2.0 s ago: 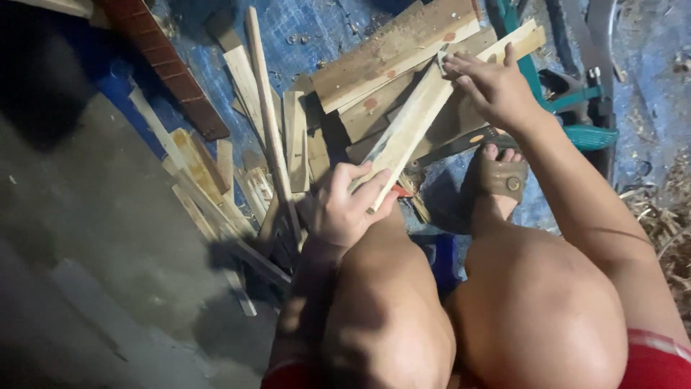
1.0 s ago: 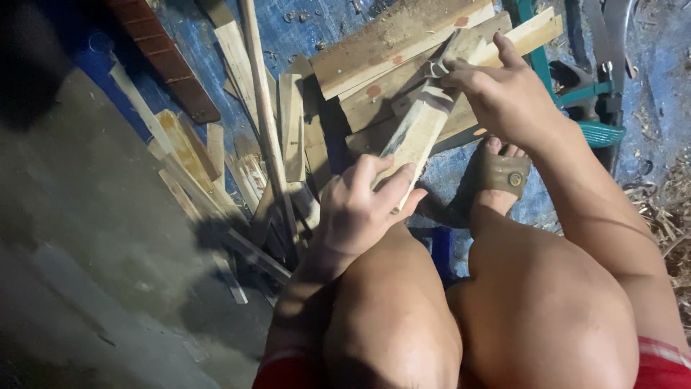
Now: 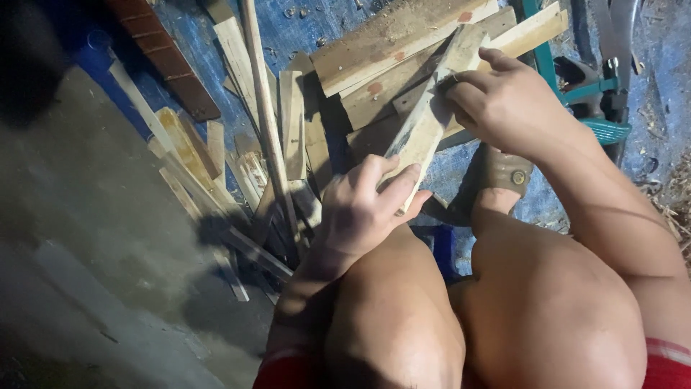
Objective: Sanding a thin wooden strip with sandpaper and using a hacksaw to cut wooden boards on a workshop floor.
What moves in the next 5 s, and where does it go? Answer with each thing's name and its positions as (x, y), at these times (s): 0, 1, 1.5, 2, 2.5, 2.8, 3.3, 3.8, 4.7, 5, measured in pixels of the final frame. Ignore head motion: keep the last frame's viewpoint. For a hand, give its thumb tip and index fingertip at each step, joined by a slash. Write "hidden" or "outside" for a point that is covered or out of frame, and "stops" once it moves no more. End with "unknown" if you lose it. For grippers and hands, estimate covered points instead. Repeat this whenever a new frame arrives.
small piece of sandpaper: (447, 81) (450, 81) (449, 77) (450, 79) (448, 79) (521, 50) (474, 53) (457, 69) (442, 81) (433, 81)
left hand: (419, 187)/(413, 162) (422, 186)/(416, 163) (421, 188)/(416, 163) (423, 190)/(417, 165) (423, 192)/(418, 166) (421, 199)/(418, 172) (424, 202)/(420, 173) (420, 204)/(418, 177) (422, 197)/(417, 174) (418, 192)/(414, 168)
right hand: (459, 105)/(462, 95) (463, 99)/(463, 90) (466, 92)/(468, 82) (454, 102)/(458, 96) (462, 96)/(465, 86) (532, 44)/(533, 40) (476, 83)/(471, 70) (473, 97)/(465, 72) (470, 99)/(465, 66) (466, 90)/(452, 73)

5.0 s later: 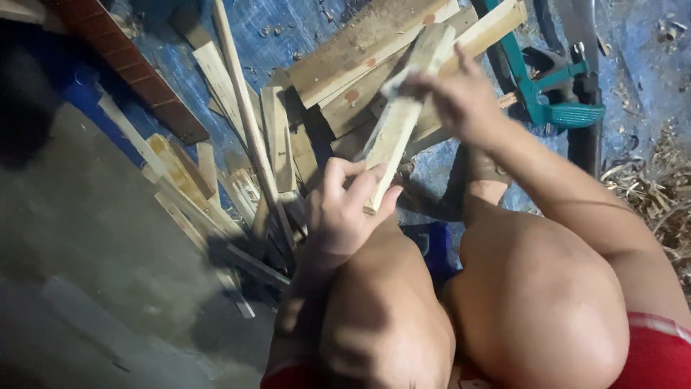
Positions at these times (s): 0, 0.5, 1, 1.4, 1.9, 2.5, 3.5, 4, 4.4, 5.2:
pale wooden strip with a grey stain: (402, 117) (400, 112) (400, 113) (400, 97) (388, 93) (395, 92) (399, 99) (394, 109) (402, 100) (403, 132)
small piece of sandpaper: (397, 84) (387, 112) (450, 16) (372, 108) (361, 103) (392, 81) (431, 20) (429, 8) (434, 21) (441, 43)
left hand: (392, 190)/(383, 167) (387, 183)/(373, 161) (381, 175)/(365, 158) (354, 169)/(352, 162) (358, 167)/(349, 167) (357, 166)/(351, 166) (360, 170)/(357, 172) (361, 172)/(359, 170) (368, 170)/(356, 167) (377, 180)/(373, 170)
right hand: (431, 88)/(413, 74) (419, 120)/(398, 110) (467, 33)/(460, 14) (395, 131)/(384, 110) (388, 124)/(376, 112) (413, 109)/(400, 90) (444, 57)/(424, 36) (448, 31)/(434, 16) unknown

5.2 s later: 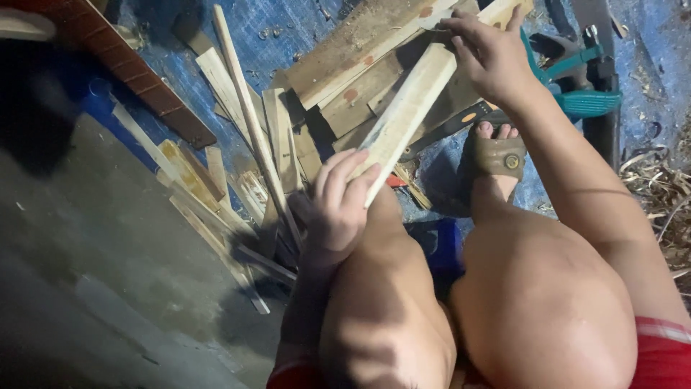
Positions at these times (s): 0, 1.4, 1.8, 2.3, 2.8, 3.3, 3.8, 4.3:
pale wooden strip with a grey stain: (399, 124) (412, 106) (413, 107) (395, 125) (401, 118) (404, 119) (391, 107) (377, 102)
small piece of sandpaper: (441, 30) (386, 104) (383, 106) (420, 49) (410, 87) (409, 85) (474, 18) (466, 20)
left hand: (375, 174)/(371, 164) (393, 187)/(366, 149) (393, 189)/(365, 153) (376, 193)/(348, 175) (378, 193)/(357, 170) (378, 192)/(364, 174) (349, 181)/(276, 161) (322, 175)/(296, 138)
right hand: (460, 41)/(449, 26) (409, 132)/(400, 124) (397, 126)/(403, 126) (421, 81)/(420, 73) (433, 102)/(423, 86) (437, 104)/(425, 90) (490, 43)/(480, 23) (483, 42)/(470, 27)

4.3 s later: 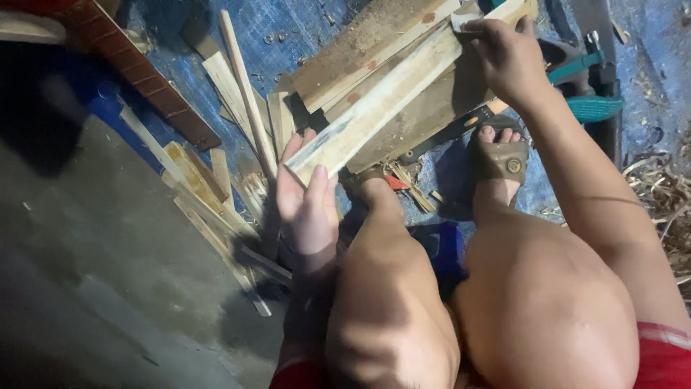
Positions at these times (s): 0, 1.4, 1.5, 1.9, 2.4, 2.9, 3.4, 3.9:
pale wooden strip with a grey stain: (378, 103) (370, 116) (372, 115) (372, 111) (374, 115) (385, 125) (383, 134) (396, 127)
small piece of sandpaper: (465, 23) (426, 21) (429, 19) (361, 93) (371, 84) (435, 40) (435, 55) (396, 108)
left hand: (324, 175)/(299, 139) (335, 191)/(306, 166) (336, 191)/(306, 167) (336, 193)/(307, 167) (345, 194)/(326, 172) (360, 194)/(352, 178) (372, 212)/(347, 167) (368, 196)/(360, 175)
right hand: (482, 44)/(469, 30) (440, 47)/(430, 28) (444, 46)/(432, 24) (388, 118)/(372, 97) (407, 101)/(389, 98) (462, 46)/(448, 37) (464, 54)/(455, 47) (432, 111)/(418, 115)

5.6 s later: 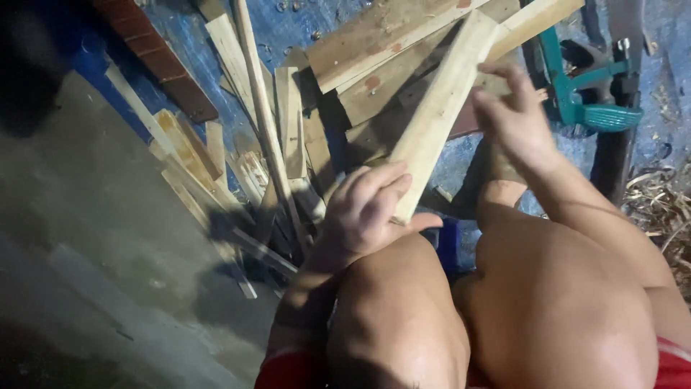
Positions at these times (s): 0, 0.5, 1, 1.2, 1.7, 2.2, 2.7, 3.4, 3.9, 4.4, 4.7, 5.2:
pale wooden strip with a grey stain: (441, 115) (443, 97) (452, 72) (452, 70) (449, 75) (447, 76) (452, 72) (382, 97) (361, 93) (375, 110) (376, 118) (369, 116)
small piece of sandpaper: hidden hidden hidden hidden hidden hidden hidden (464, 106) (440, 48) (413, 62) (435, 56) (429, 51)
left hand: (437, 213)/(406, 178) (444, 228)/(447, 194) (413, 126)/(407, 114) (412, 121)/(408, 110) (407, 122)/(406, 120) (411, 128)/(408, 119) (409, 121)/(404, 122) (305, 126)/outside (220, 156)/(292, 127) (272, 181)/(316, 156) (275, 190)/(318, 168) (258, 177)/(308, 151)
right hand: (491, 90)/(498, 60) (459, 88)/(463, 70) (460, 84)/(492, 58) (458, 82)/(492, 60) (454, 86)/(484, 67) (454, 89)/(482, 70) (459, 80)/(491, 63) (436, 119)/(445, 82) (456, 74)/(445, 41) (424, 97)/(420, 65) (449, 77)/(437, 54) (448, 86)/(436, 51)

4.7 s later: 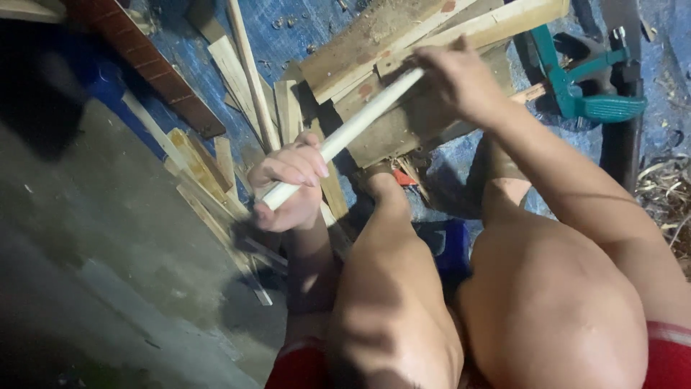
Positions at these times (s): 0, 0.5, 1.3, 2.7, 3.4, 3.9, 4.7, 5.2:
pale wooden strip with a grey stain: (348, 132) (342, 130) (325, 128) (326, 128) (335, 130) (347, 141) (357, 151) (363, 151)
small piece of sandpaper: (412, 61) (406, 56) (404, 74) (417, 62) (424, 55) (423, 61) (411, 82) (413, 86)
left hand: (259, 211)/(299, 185) (244, 200)/(289, 170) (240, 158)/(249, 147) (226, 195)/(253, 142) (249, 193)/(263, 151) (279, 202)/(293, 173) (310, 213)/(312, 184) (321, 213)/(319, 187)
right hand: (429, 78)/(413, 58) (430, 87)/(412, 55) (429, 110)/(407, 80) (436, 88)/(425, 58) (442, 76)/(429, 51) (440, 87)/(423, 62) (437, 110)/(421, 81) (445, 115)/(422, 84)

